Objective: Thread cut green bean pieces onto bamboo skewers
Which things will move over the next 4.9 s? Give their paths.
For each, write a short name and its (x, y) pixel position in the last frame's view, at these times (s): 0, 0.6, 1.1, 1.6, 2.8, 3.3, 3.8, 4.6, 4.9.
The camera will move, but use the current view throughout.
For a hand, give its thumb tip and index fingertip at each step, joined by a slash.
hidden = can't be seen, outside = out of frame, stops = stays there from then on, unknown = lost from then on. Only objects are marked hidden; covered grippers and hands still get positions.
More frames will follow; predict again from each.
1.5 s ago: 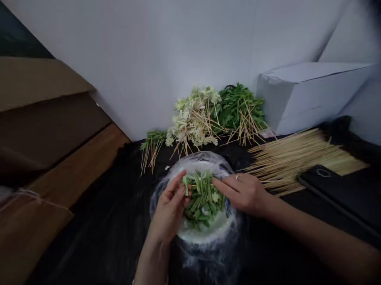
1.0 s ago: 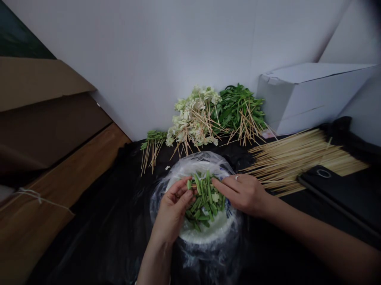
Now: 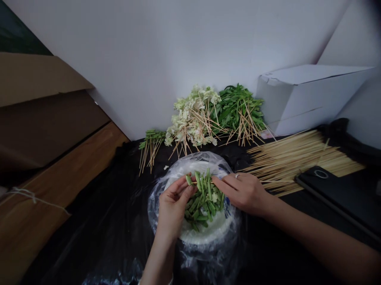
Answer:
bamboo skewer with green beans: (206, 182) (209, 180) (212, 174) (204, 149) hidden (140, 154) hidden hidden hidden
bamboo skewer: hidden hidden hidden hidden hidden hidden (243, 166) (226, 166) (220, 174)
green bean piece: (189, 180) (194, 182) (197, 175) (183, 138) hidden hidden hidden hidden hidden
left hand: (196, 186)/(191, 176) (197, 185)/(197, 176) (204, 182)/(205, 174) (208, 158)/(211, 155) unknown
right hand: (223, 186)/(213, 179) (226, 185)/(215, 178) (226, 182)/(216, 174) (232, 169)/(223, 166) (240, 174)/(230, 172) (240, 174)/(228, 162) (243, 162)/(244, 164) (233, 172)/(225, 166) (228, 181)/(215, 172)

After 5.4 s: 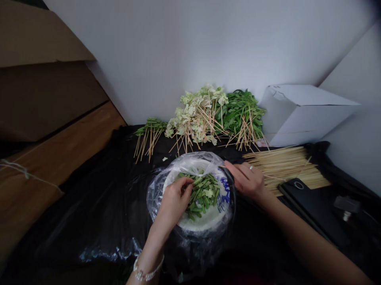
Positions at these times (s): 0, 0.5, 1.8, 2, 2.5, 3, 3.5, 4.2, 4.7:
bamboo skewer: (225, 164) (250, 141) (204, 176) (204, 172) (203, 176) (204, 177) (205, 178) (206, 176) (210, 173)
green bean piece: hidden hidden (191, 175) (189, 174) (189, 173) (189, 174) (192, 174) (200, 172) (206, 175)
left hand: (191, 186)/(195, 185) (195, 188)/(197, 186) (194, 180)/(192, 174) (192, 178)/(194, 174) (191, 177)/(191, 173) (191, 178)/(191, 174) (194, 178)/(192, 175) (203, 178)/(199, 177) (197, 178)/(200, 178)
right hand: (233, 172)/(225, 161) (256, 154)/(248, 140) (214, 181)/(203, 174) (213, 179)/(203, 170) (212, 182)/(203, 174) (213, 182)/(203, 175) (211, 184)/(205, 176) (211, 183)/(206, 175) (214, 177)/(208, 173)

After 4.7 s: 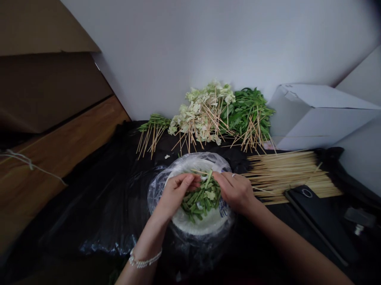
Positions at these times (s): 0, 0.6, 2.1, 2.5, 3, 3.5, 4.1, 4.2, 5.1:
green bean piece: hidden hidden (190, 176) (203, 177) (208, 173) (207, 174) (204, 179) (203, 179) hidden
green bean piece: hidden hidden hidden hidden hidden hidden (187, 174) (186, 174) (200, 178)
left hand: (200, 179)/(203, 180) (191, 191)/(196, 192) (191, 179)/(190, 174) (199, 181)/(201, 179) (199, 185)/(203, 184) (198, 193)/(203, 187) (188, 178)/(186, 172) (187, 178)/(186, 172) (199, 185)/(197, 178)
right hand: (217, 180)/(212, 175) (218, 181)/(211, 175) (216, 185)/(208, 177) (218, 183)/(211, 176) (222, 178)/(214, 172) (221, 179)/(213, 173) (219, 183)/(211, 176) (219, 183)/(210, 176) (213, 188)/(207, 180)

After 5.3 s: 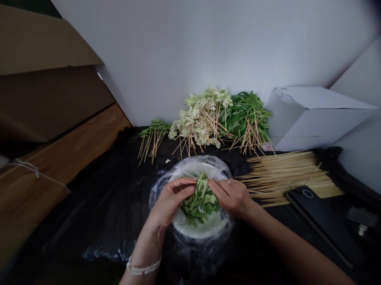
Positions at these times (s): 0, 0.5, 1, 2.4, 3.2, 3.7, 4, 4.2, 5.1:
green bean piece: hidden hidden hidden (184, 174) (183, 179) (181, 178) (181, 177) (183, 178) (194, 181)
left hand: (195, 187)/(195, 182) (187, 192)/(197, 188) (187, 195)/(195, 190) (187, 178)/(184, 176) (188, 182)/(185, 174) (183, 178)/(184, 175) (183, 179)/(186, 174) (185, 178)/(188, 175) (196, 185)/(194, 182)

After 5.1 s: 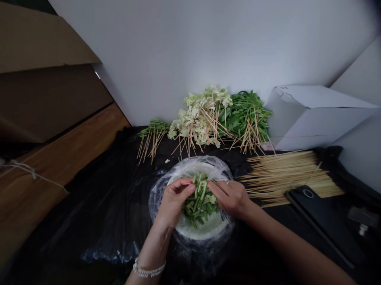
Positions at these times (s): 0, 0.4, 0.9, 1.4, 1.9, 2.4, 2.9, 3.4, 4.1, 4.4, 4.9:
green bean piece: hidden hidden hidden (186, 178) (185, 176) (187, 178) (193, 179) (196, 175) (196, 175) (195, 178) (193, 181)
left hand: (196, 186)/(194, 182) (188, 191)/(190, 191) (194, 193)/(199, 194) (188, 183)/(187, 177) (188, 182)/(186, 175) (190, 184)/(187, 176) (191, 184)/(190, 174) (181, 184)/(186, 181) (191, 189)/(194, 183) (185, 181)/(185, 176) (187, 183)/(186, 177)
right hand: (214, 190)/(207, 183) (216, 187)/(209, 180) (219, 187)/(210, 180) (218, 187)/(209, 181) (215, 189)/(208, 182) (214, 189)/(208, 182) (214, 189)/(208, 181) (219, 184)/(211, 178) (220, 183)/(211, 177) (219, 185)/(210, 179) (216, 188)/(208, 181)

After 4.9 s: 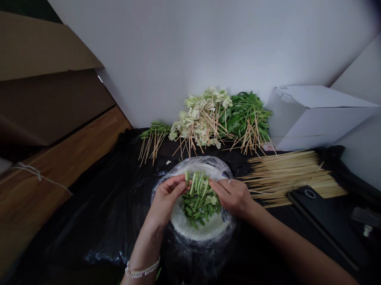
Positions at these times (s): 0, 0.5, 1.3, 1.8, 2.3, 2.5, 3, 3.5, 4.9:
bamboo skewer: (207, 183) (207, 184) (209, 177) (209, 177) (209, 177) (208, 179) (206, 183) (206, 185) (185, 175)
green bean piece: (186, 177) (191, 182) (197, 174) (197, 174) (196, 176) (195, 178) hidden hidden hidden
green bean piece: hidden hidden hidden hidden hidden (185, 182) (185, 181) (189, 183) (149, 161)
left hand: (188, 183)/(187, 178) (191, 187)/(190, 181) (188, 188)/(193, 185) (185, 182)/(190, 180) (193, 191)/(194, 185) (185, 183)/(184, 178) (186, 184)/(184, 178) (191, 185)/(188, 180) (204, 178)/(208, 177)
right hand: (217, 189)/(209, 182) (215, 191)/(208, 183) (222, 182)/(214, 177) (222, 183)/(213, 177) (222, 183)/(213, 178) (222, 185)/(211, 179) (218, 189)/(209, 183) (218, 191)/(208, 185) (215, 191)/(211, 184)

